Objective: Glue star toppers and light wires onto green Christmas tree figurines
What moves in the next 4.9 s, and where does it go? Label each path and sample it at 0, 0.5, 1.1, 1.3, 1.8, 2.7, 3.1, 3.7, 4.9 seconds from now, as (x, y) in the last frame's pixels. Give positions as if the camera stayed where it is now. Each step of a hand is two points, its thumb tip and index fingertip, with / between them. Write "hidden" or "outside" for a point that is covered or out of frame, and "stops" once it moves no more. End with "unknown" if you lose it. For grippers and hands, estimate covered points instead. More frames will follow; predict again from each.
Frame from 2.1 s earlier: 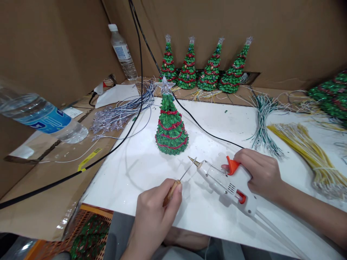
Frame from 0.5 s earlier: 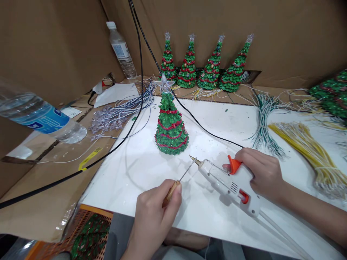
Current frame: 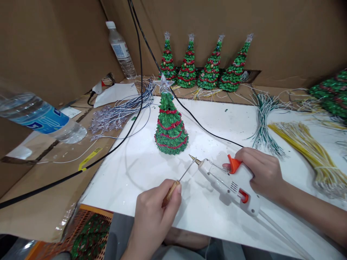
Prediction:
white hot glue gun: (232, 184) (231, 184) (232, 184) (232, 184) (232, 176) (219, 142) (217, 144) stops
wooden-handled awl: (177, 183) (177, 184) (177, 184) (177, 184) (177, 184) (175, 182) (173, 182) (157, 187) (184, 187)
left hand: (177, 189)/(177, 201) (177, 188)/(176, 201) (177, 189)/(177, 201) (177, 189)/(176, 201) (177, 188)/(177, 198) (172, 187)/(179, 196) (166, 185)/(176, 200) (149, 188)/(169, 201) (149, 188)/(150, 166)
right hand: (241, 160)/(238, 168) (235, 161)/(237, 168) (232, 161)/(238, 168) (233, 161)/(237, 168) (243, 160)/(239, 163) (244, 150)/(233, 139) (241, 150)/(228, 140) (222, 249)/(210, 238) (201, 198)/(193, 193)

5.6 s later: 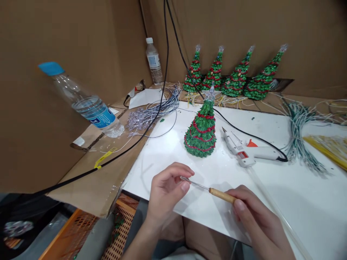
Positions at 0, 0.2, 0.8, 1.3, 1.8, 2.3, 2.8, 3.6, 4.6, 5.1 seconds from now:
wooden-handled awl: (214, 192) (214, 192) (219, 193) (223, 195) (225, 195) stops
left hand: (191, 184)/(192, 178) (191, 183)/(192, 180) (194, 186)/(194, 185) (198, 187)/(198, 188) (200, 190)/(200, 189) (201, 192)/(201, 192) (201, 193)/(200, 194) (199, 193)/(199, 194) (199, 197)/(197, 184) (195, 192)/(195, 189)
right hand: (233, 204)/(224, 199) (234, 204)/(224, 199) (239, 204)/(229, 198) (244, 202)/(232, 199) (247, 201)/(235, 196) (252, 202)/(239, 198) (254, 203)/(241, 199) (254, 203)/(241, 197) (251, 199)/(238, 200) (247, 199)/(236, 202)

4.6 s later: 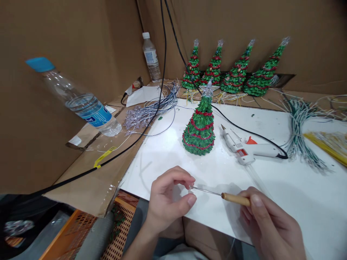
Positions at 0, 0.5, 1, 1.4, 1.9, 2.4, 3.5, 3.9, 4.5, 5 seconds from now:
left hand: (196, 197)/(195, 184) (192, 191)/(193, 189) (192, 188)/(191, 191) (190, 188)/(189, 191) (190, 188)/(191, 187) (192, 189)/(192, 187) (191, 191)/(192, 188) (185, 186)/(194, 182) (183, 185)/(189, 194) (176, 180)/(184, 201)

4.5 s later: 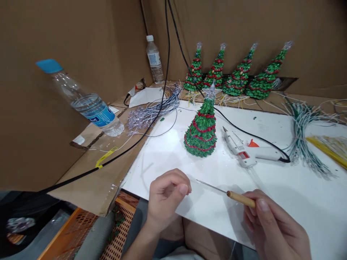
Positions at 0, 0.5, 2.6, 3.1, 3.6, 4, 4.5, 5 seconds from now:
wooden-handled awl: (232, 195) (232, 194) hidden hidden (227, 196) (225, 196) (239, 211) hidden
left hand: (185, 186)/(190, 195) (178, 181)/(186, 202) (203, 194)/(195, 195) (187, 197)/(187, 205) (162, 169)/(151, 143) (180, 169)/(180, 149) (186, 177)/(189, 167) (176, 168)/(174, 154)

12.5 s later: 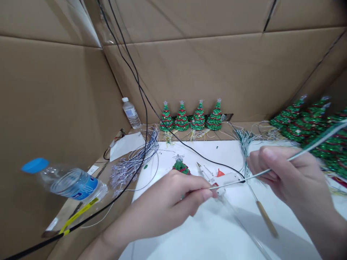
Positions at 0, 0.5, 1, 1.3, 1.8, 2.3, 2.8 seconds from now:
green and white light wire: (290, 160) (250, 161) (256, 171) (238, 170) (235, 168) (235, 192) (243, 204)
left hand: (212, 190)/(215, 210) (189, 178)/(186, 194) (187, 173)/(185, 185) (176, 167)/(178, 170) (174, 159)/(181, 158) (175, 163)/(182, 158) (175, 162)/(182, 159)
right hand: (261, 151)/(271, 182) (195, 176)/(205, 186) (195, 175)/(203, 183) (203, 169)/(211, 179) (201, 169)/(208, 178) (200, 168)/(202, 175) (198, 171)/(200, 176)

